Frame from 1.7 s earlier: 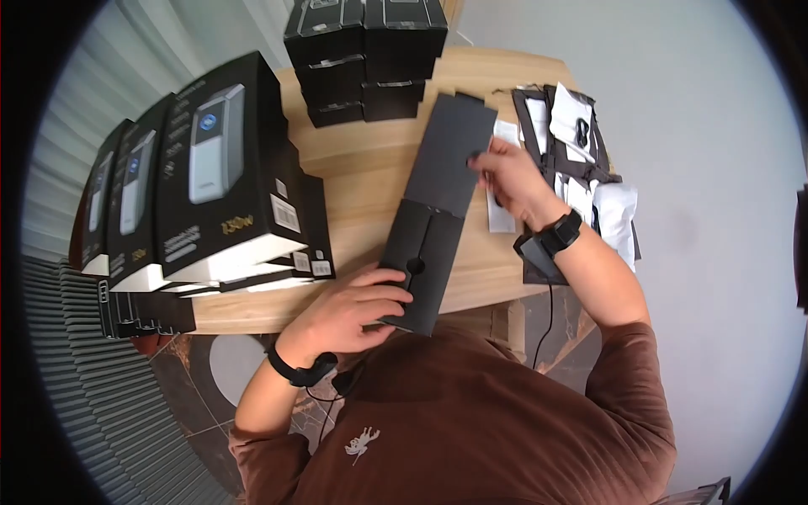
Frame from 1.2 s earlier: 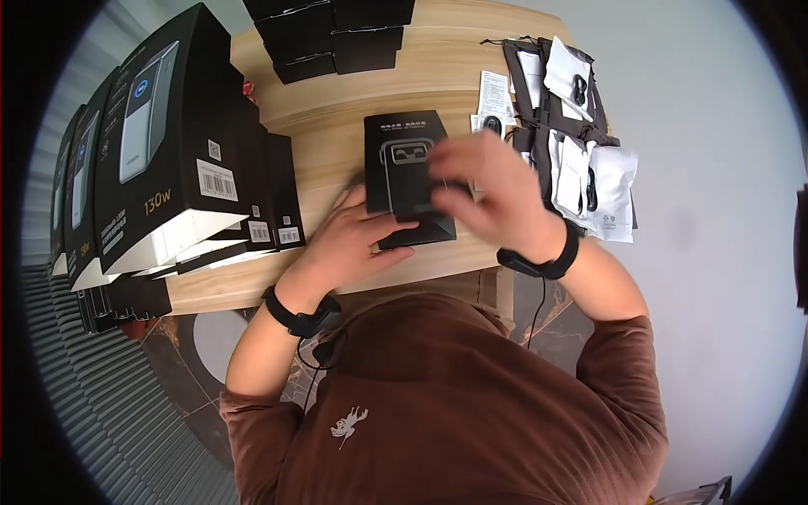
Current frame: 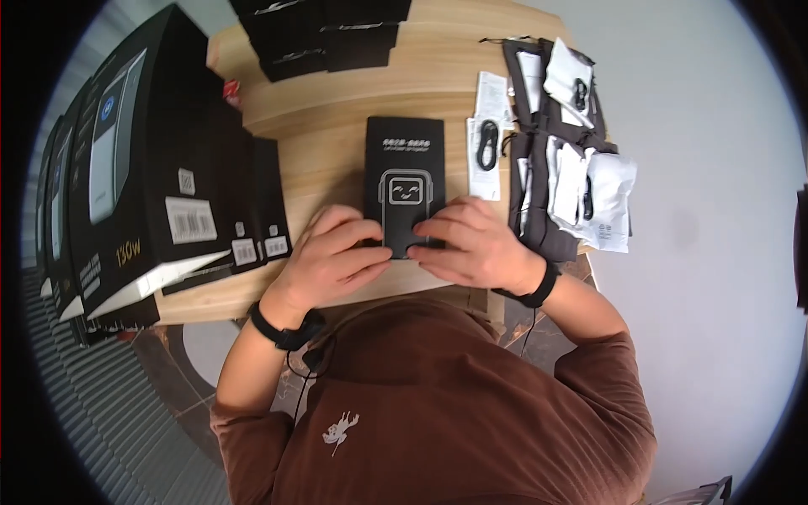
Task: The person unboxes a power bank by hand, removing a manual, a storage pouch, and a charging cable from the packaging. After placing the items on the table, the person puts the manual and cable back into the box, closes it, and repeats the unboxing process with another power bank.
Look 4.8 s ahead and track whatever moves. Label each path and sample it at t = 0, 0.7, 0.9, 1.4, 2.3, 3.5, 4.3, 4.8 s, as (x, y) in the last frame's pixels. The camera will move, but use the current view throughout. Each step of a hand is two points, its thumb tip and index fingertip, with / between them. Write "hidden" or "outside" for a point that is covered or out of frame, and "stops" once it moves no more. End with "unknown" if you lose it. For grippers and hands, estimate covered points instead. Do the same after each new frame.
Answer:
black inner box with robot face: (405, 188) (396, 181) (391, 178) (449, 152) (460, 13) outside (548, 234) (503, 285)
130W printed box sleeve: (136, 164) (136, 164) (136, 164) (136, 164) (136, 164) (139, 146) (381, 180) (384, 201)
left hand: (381, 264)/(383, 255) (338, 269)/(341, 264) (335, 265)/(332, 266) (338, 280)/(351, 287) (349, 270)/(357, 265) (103, 295)/(71, 290) (425, 248)/(413, 228) (375, 151)/(341, 113)
right hand: (430, 260)/(418, 251) (388, 253)/(408, 178) (393, 256)/(405, 178) (470, 210)/(483, 143) (444, 36)/(474, 12) (551, 14)/outside (567, 325)/(584, 249) (541, 331)/(526, 302)

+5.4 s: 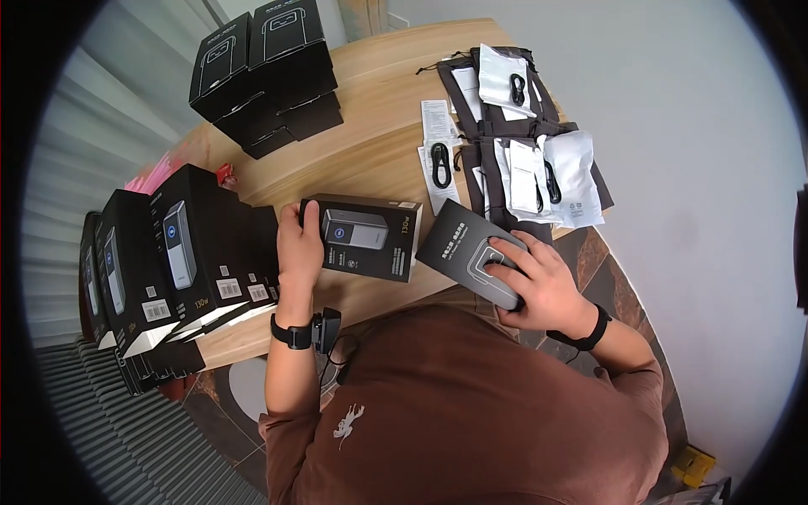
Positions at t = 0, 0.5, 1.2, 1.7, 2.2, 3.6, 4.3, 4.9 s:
130W printed box sleeve: (362, 237) (373, 244) (388, 270) (403, 267) (423, 247) (400, 57) stops
black inner box with robot face: (290, 44) (290, 44) (290, 44) (290, 44) (290, 44) (290, 44) (302, 31) (388, 241)
left hand: (310, 202)/(309, 211) (310, 202)/(318, 217) (342, 249)/(339, 225) (350, 242)/(355, 223) (357, 255)/(372, 234) (370, 284)/(374, 283) (370, 284)/(373, 281) (350, 226)/(329, 201)
right hand: (508, 302)/(492, 270) (512, 307)/(488, 283) (479, 313)/(460, 281) (444, 328)/(451, 215) (472, 293)/(431, 230) (300, 2)/outside (307, 19)/(320, 38) (410, 254)/(410, 228)

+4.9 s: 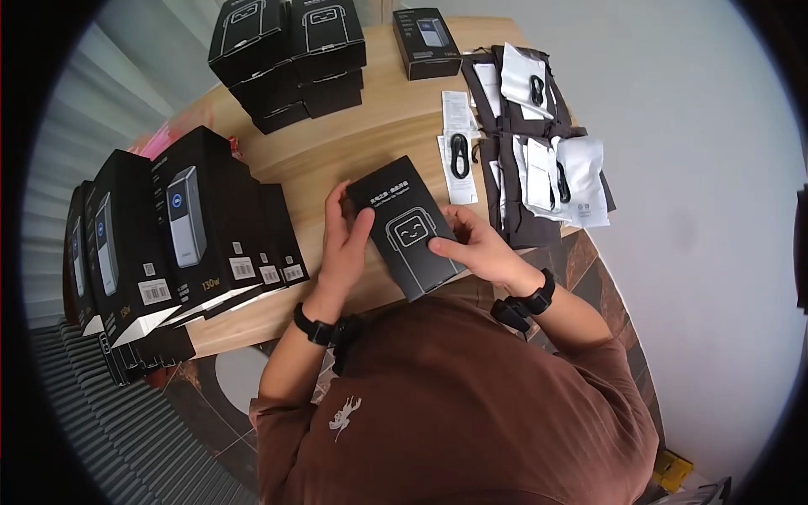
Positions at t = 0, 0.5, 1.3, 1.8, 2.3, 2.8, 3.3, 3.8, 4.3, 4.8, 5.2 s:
black inner box with robot face: (407, 227) (409, 226) (409, 220) (407, 217) (409, 216) (406, 213) (411, 219) (396, 238) (388, 240) (388, 252) (393, 250)
left hand: (370, 209)/(348, 181) (365, 199)/(359, 189) (395, 215)/(351, 193) (373, 207)/(350, 199) (378, 217)/(347, 190) (389, 247)/(342, 189) (393, 255)/(346, 192) (348, 192)/(359, 197) (348, 203)/(327, 185) (347, 229)/(330, 174) (344, 241)/(333, 209)
right hand: (432, 242)/(430, 216) (449, 266)/(458, 217) (442, 285)/(468, 208) (435, 272)/(463, 186) (439, 270)/(471, 195) (435, 268)/(465, 195) (443, 272)/(459, 202) (445, 282)/(437, 243) (420, 287)/(407, 267) (452, 268)/(444, 252) (426, 312)/(417, 291)

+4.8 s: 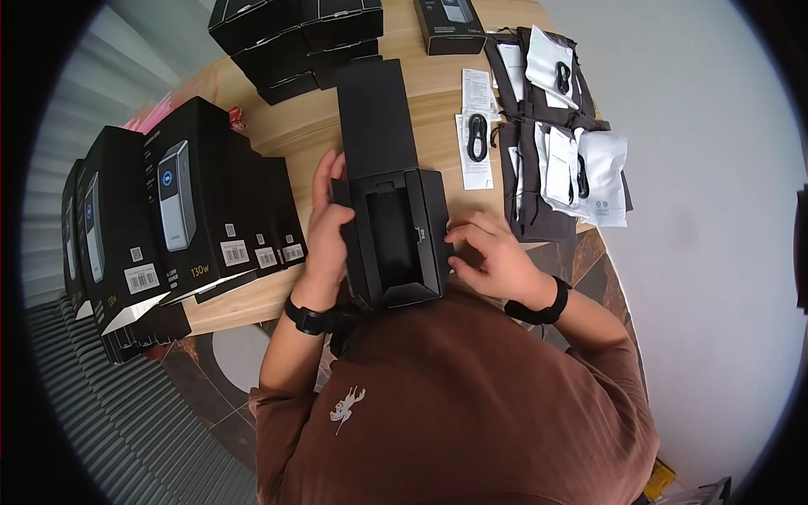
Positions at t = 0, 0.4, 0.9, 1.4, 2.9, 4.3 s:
black inner box with robot face: (395, 237) (400, 235) (397, 222) (400, 222) (400, 226) (387, 234)
white folded paper manual: (475, 159) (475, 159) (475, 159) (475, 159) (481, 184) (414, 222)
left hand: (352, 210)/(337, 150) (349, 222)/(339, 187) (408, 297)/(400, 275) (404, 295)/(397, 276) (406, 294)/(395, 276) (388, 268)/(378, 272)
right hand: (462, 259)/(455, 241) (431, 304)/(424, 282) (453, 267)/(456, 262) (477, 152)/(473, 106) (486, 170)/(469, 137) (429, 205)/(431, 189)

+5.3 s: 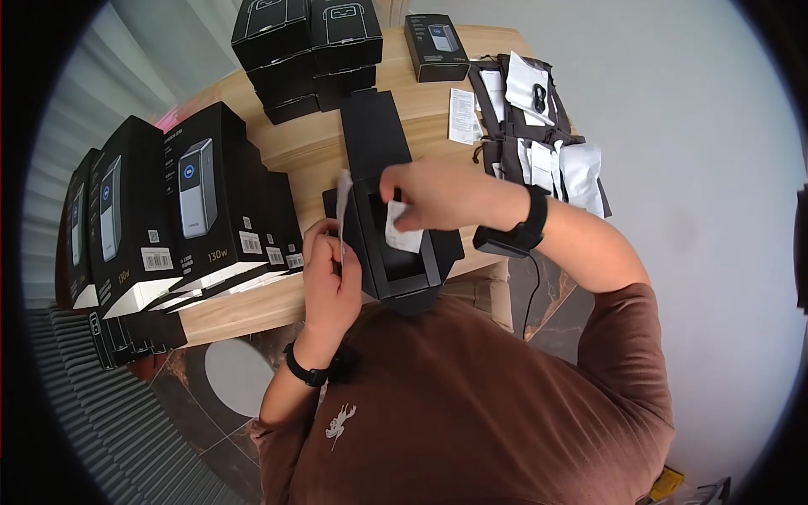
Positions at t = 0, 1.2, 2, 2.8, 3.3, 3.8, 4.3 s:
coiled black charging cable: hidden (427, 183) (397, 216) (393, 220) (393, 220) hidden hidden
white folded paper manual: (343, 212) (393, 223) (390, 238) (390, 238) (390, 238) hidden hidden
left hand: (347, 250)/(342, 257) (419, 304)/(413, 269) (400, 305)/(393, 286) (394, 287)/(401, 280) (385, 280)/(355, 231) (401, 287)/(416, 265) (391, 307)/(406, 293)
right hand: (403, 225)/(393, 194) (399, 148)/(373, 136) (403, 192)/(388, 184) (449, 214)/(458, 168) (418, 250)/(413, 239) (425, 232)/(420, 228) (423, 102)/(423, 91)

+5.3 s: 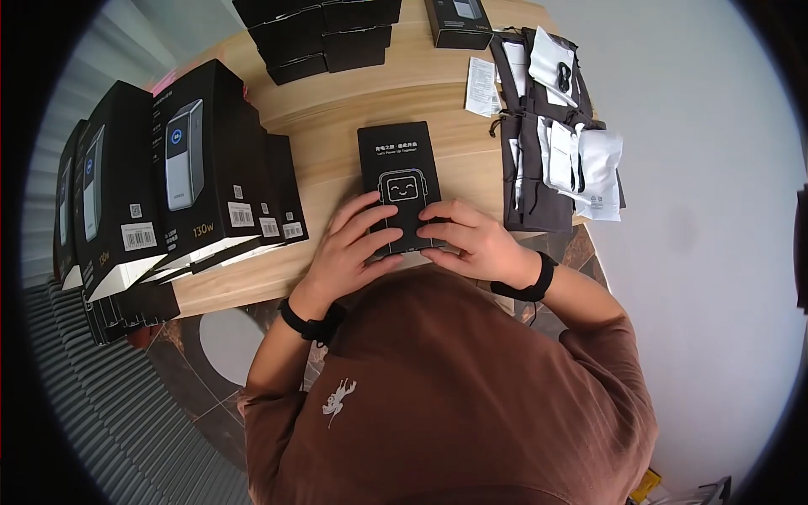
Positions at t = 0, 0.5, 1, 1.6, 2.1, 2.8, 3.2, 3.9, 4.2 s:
black inner box with robot face: (400, 188) (398, 185) (396, 183) (393, 177) (396, 172) (502, 133) (531, 183) (530, 263) (529, 224)
130W printed box sleeve: (114, 187) (114, 187) (114, 187) (114, 187) (113, 182) (389, 209) (415, 163) (414, 174) (398, 174)
left hand: (397, 258)/(399, 233) (396, 254)/(399, 238) (401, 259)/(406, 245) (374, 310)/(379, 298) (105, 274)/(73, 288) (364, 356)/(383, 347) (411, 233)/(412, 214) (370, 138)/(376, 149) (343, 146)/(355, 154)
right hand: (431, 252)/(423, 234) (433, 250)/(427, 236) (436, 251)/(431, 238) (439, 234)/(439, 221) (411, 240)/(423, 168) (529, 195)/(530, 150) (558, 247)/(560, 187) (557, 311)/(561, 267) (542, 281)/(563, 251)

